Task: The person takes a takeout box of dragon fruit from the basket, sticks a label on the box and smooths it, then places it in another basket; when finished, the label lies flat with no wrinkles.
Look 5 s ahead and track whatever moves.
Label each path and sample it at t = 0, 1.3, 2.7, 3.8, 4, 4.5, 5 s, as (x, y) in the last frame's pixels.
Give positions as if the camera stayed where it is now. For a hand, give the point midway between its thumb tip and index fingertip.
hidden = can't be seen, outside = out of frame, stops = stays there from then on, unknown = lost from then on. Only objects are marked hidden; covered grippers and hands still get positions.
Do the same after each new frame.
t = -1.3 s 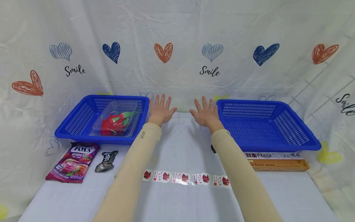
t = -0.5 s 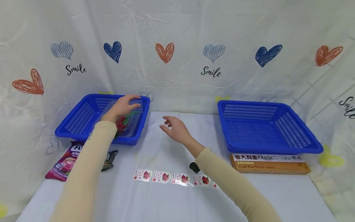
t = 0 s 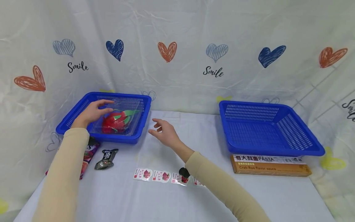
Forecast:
clear plastic takeout box with dragon fruit: (118, 119) (118, 118) (120, 117) (118, 113) (118, 111) (121, 105) (128, 100)
left hand: (117, 106) (110, 115) (111, 114) (109, 107) (108, 104) (110, 99) (117, 94)
right hand: (155, 125) (142, 132) (142, 130) (142, 130) (142, 130) (156, 124) (168, 114)

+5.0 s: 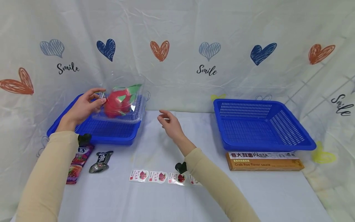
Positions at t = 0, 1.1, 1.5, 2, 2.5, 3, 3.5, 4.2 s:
clear plastic takeout box with dragon fruit: (120, 101) (143, 101) (149, 103) (157, 107) (167, 115) (175, 126) (176, 130) (176, 131)
left hand: (109, 95) (132, 97) (138, 98) (147, 102) (162, 111) (169, 124) (172, 129) (170, 129)
right hand: (163, 114) (166, 106) (171, 107) (180, 109) (192, 114) (197, 125) (198, 130) (198, 130)

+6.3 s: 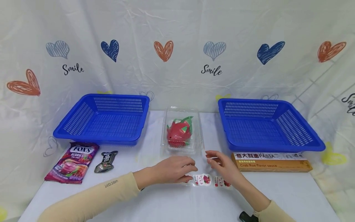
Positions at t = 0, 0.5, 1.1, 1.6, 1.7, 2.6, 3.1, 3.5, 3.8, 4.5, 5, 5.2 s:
left hand: (199, 175) (210, 179) (214, 175) (218, 180) (219, 181) (218, 179) (218, 180) (218, 180) (218, 181) (218, 181) (223, 177) (225, 174)
right hand: (211, 157) (225, 168) (235, 178) (236, 183) (235, 185) (235, 184) (235, 184) (235, 184) (235, 183) (237, 182) (235, 179) (234, 177)

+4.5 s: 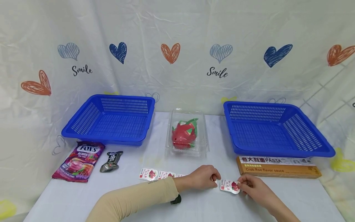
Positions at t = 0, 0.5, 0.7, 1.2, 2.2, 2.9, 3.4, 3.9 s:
white dragon fruit label sticker: (230, 187) (230, 188) (229, 186) (226, 183) (216, 138) (213, 133) (208, 130) (201, 127)
left hand: (223, 184) (228, 180) (231, 177) (229, 180) (217, 139) (215, 135) (211, 129) (205, 125)
right hand: (242, 186) (240, 183) (239, 181) (236, 175) (227, 146) (221, 133) (216, 129) (208, 126)

